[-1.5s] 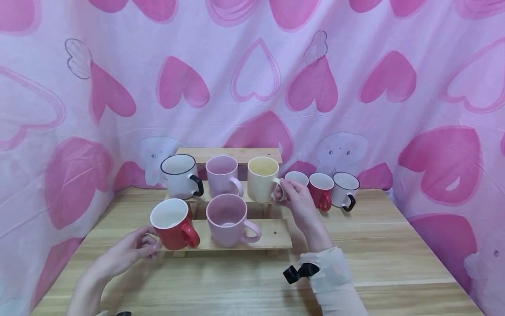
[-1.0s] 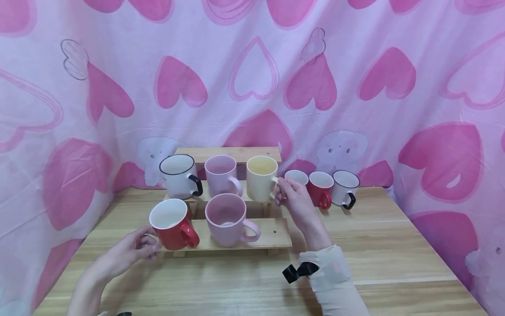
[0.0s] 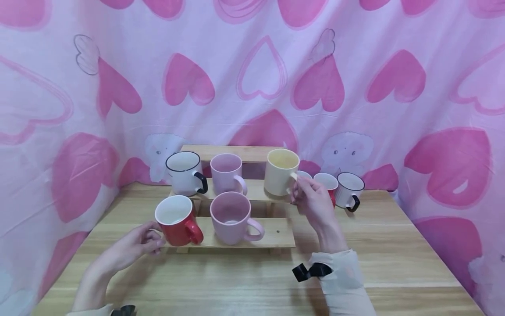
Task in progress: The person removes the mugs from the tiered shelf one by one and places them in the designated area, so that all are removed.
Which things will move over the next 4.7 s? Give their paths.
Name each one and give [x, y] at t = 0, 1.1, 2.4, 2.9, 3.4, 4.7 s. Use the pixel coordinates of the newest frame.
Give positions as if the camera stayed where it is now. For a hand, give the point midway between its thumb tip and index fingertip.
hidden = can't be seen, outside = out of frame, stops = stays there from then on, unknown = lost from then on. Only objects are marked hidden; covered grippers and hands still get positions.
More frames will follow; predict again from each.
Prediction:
pale yellow mug: [281, 171] [364, 160] [383, 184] [380, 188] [376, 192] [375, 191]
right hand: [297, 184] [380, 174] [404, 196] unknown

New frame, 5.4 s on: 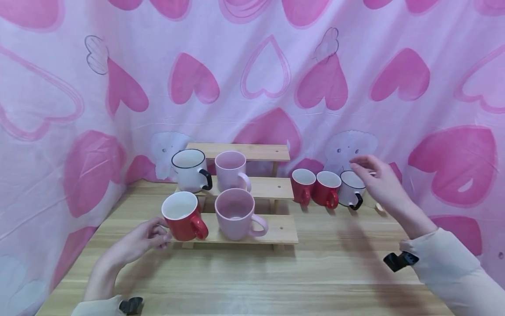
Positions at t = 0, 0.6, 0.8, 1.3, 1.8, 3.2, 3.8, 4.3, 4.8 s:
small light pink mug: [231, 169] [231, 169] [231, 169] [231, 169] [230, 171] [271, 175] [308, 187] [321, 193] [318, 207]
right hand: [354, 163] [279, 174] [262, 179] [244, 178] [242, 182] [283, 191] [316, 207] [328, 215] [324, 225]

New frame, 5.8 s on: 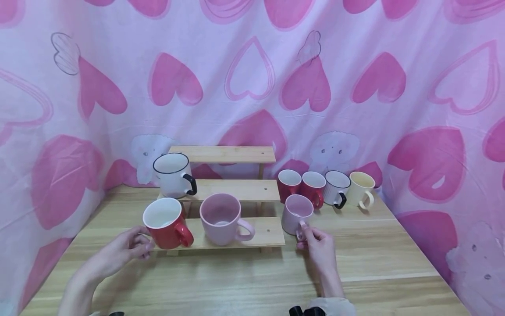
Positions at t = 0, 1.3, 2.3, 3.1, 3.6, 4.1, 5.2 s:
white mug with black rim and handle: [173, 176] [173, 176] [173, 176] [173, 176] [173, 176] [172, 176] [171, 164]
right hand: [301, 230] [307, 230] [311, 201] [220, 186] [188, 180] [183, 185] [184, 172]

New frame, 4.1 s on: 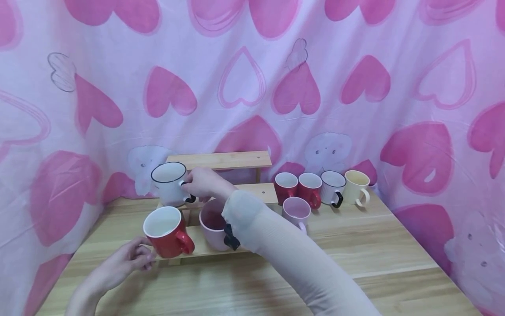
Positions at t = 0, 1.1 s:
white mug with black rim and handle: [170, 183] [169, 172]
right hand: [182, 192] [182, 178]

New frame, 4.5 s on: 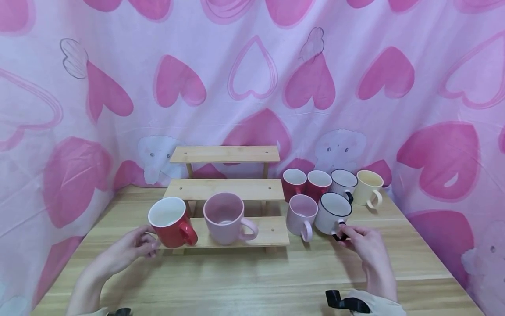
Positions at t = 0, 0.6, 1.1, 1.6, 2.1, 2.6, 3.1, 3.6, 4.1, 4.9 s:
large pink mug: [224, 219] [224, 219] [224, 219] [224, 219] [224, 219] [224, 219] [224, 219] [224, 219] [224, 219] [247, 198]
right hand: [341, 230] [338, 235] [338, 235] [344, 226] [316, 209] [262, 210] [247, 224] [247, 233] [246, 232] [267, 218]

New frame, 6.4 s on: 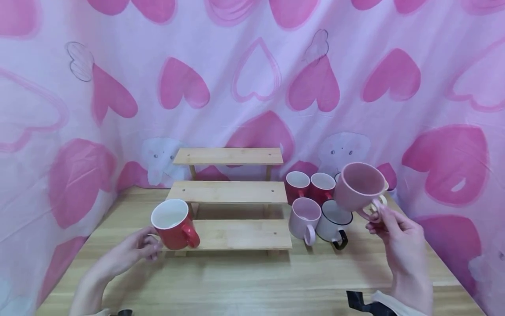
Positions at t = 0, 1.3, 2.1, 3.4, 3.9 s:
large pink mug: [359, 187] [370, 218] [367, 219] stops
right hand: [381, 210] [389, 235] [384, 235] [391, 236] [381, 217]

